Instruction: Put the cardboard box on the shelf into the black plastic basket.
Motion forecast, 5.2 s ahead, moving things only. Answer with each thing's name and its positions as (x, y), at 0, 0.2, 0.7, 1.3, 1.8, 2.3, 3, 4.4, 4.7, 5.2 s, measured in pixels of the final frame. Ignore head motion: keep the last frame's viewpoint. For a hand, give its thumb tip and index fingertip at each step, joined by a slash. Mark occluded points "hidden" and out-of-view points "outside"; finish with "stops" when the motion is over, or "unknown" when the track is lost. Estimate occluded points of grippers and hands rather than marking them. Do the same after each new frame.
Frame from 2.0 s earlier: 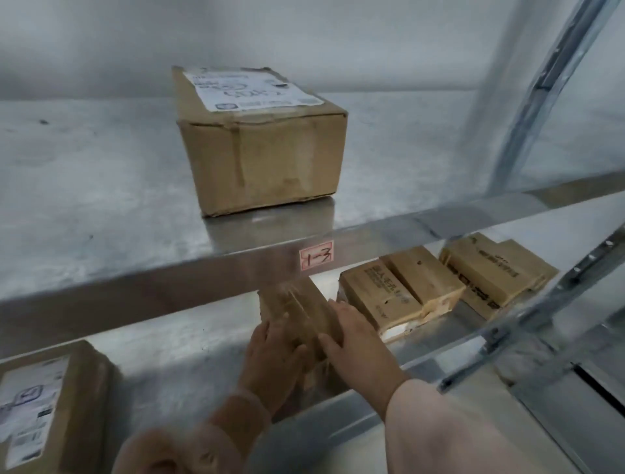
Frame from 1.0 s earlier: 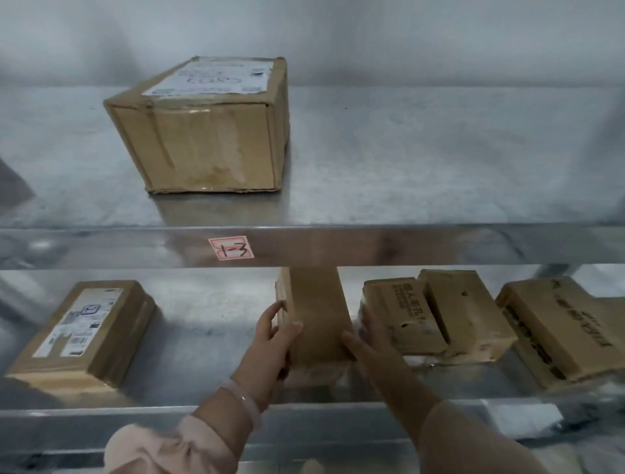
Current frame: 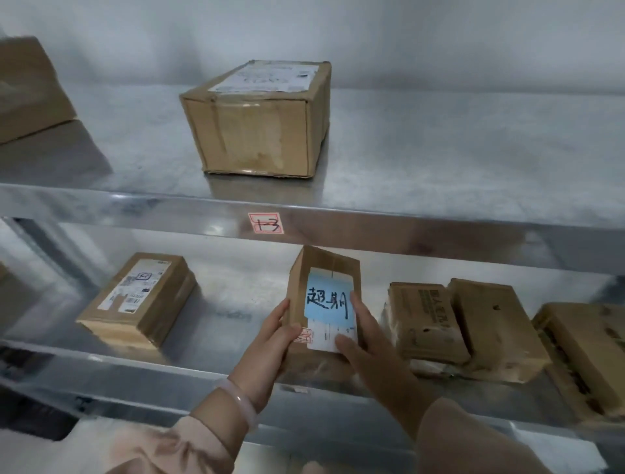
narrow cardboard box with blue note: (324, 308) (297, 317) (110, 381) outside outside outside outside outside outside outside
left hand: (297, 319)/(297, 300) (273, 331)/(277, 310) (75, 428)/(76, 383) outside outside outside outside outside outside outside
right hand: (329, 332)/(339, 294) (300, 350)/(314, 305) (138, 412)/(142, 348) outside outside outside outside outside outside outside

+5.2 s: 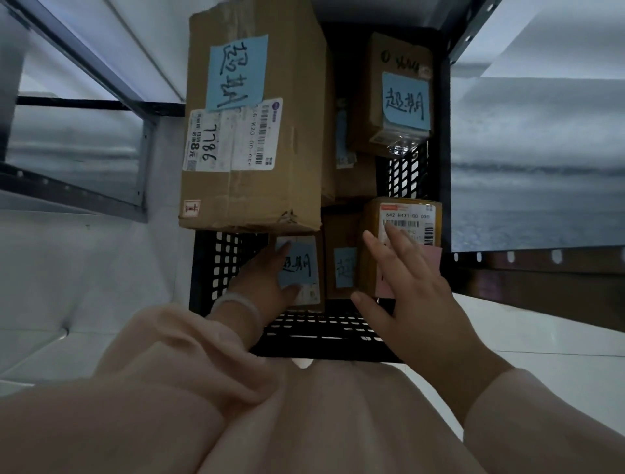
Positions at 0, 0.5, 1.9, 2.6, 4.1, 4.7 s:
narrow cardboard box with blue note: (297, 271) (308, 347) hidden hidden hidden hidden
left hand: (298, 284)/(285, 240) (326, 357)/(304, 269) unknown
right hand: (352, 292)/(365, 230) (417, 438)/(443, 308) unknown

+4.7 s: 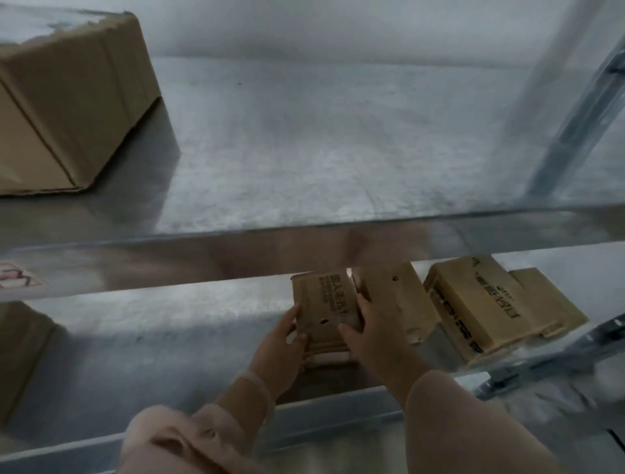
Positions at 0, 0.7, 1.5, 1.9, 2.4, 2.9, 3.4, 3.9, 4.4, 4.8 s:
small cardboard box with white shipping label: (326, 313) (309, 302) (323, 310) (266, 322) (227, 332) (206, 336) stops
cardboard box with red-printed tape and blue note: (398, 298) (398, 298) (398, 298) (398, 298) (398, 298) (398, 298) (393, 298) (379, 302) (365, 301) (362, 304)
left hand: (302, 329)/(302, 306) (316, 338)/(286, 300) (326, 336)/(290, 308) (247, 346)/(240, 325) (196, 346)/(200, 331) (274, 308)/(265, 274) (396, 299)/(373, 275) (373, 323)/(365, 293) (379, 305)/(326, 281) (341, 308)/(356, 303)
right hand: (337, 319)/(346, 295) (328, 345)/(324, 302) (344, 346)/(353, 294) (324, 348)/(327, 299) (297, 331)/(304, 297) (377, 311)/(385, 292) (415, 293)/(425, 270) (400, 312)/(404, 285) (397, 328)/(395, 288) (387, 330)/(378, 294)

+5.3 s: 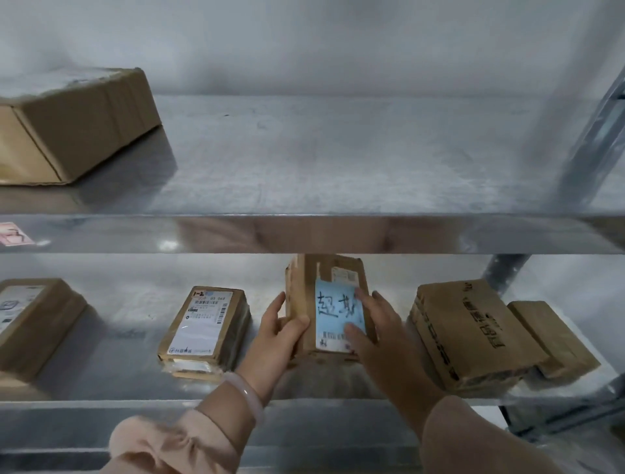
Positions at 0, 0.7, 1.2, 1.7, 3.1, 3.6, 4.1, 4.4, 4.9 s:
cardboard box with red-printed tape and blue note: (329, 307) (77, 397) outside outside outside outside outside outside outside
left hand: (306, 315)/(288, 290) (8, 469)/outside unknown
right hand: (345, 320)/(350, 292) (98, 428)/(86, 372) outside unknown

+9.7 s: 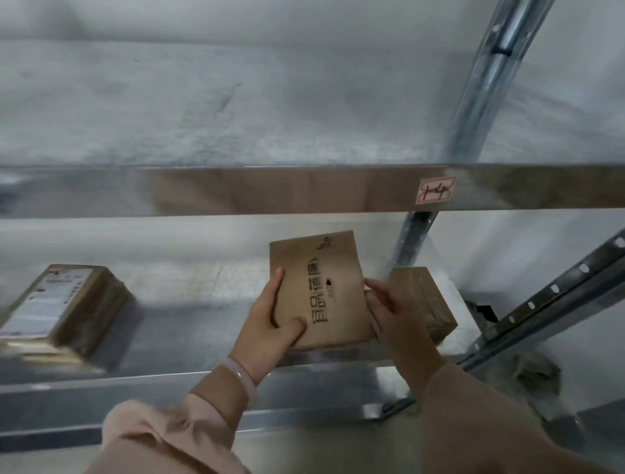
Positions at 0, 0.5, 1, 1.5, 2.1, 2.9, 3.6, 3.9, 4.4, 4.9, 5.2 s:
wide cardboard box with black lettering and blue note: (319, 291) (302, 289) (268, 278) (205, 290) outside hidden hidden hidden outside outside outside
left hand: (299, 320)/(283, 269) (304, 318)/(272, 273) (280, 316)/(230, 254) (145, 320)/(125, 286) outside unknown
right hand: (367, 292)/(362, 280) (300, 307)/(317, 273) (289, 315)/(277, 280) (223, 318)/(238, 266) outside unknown

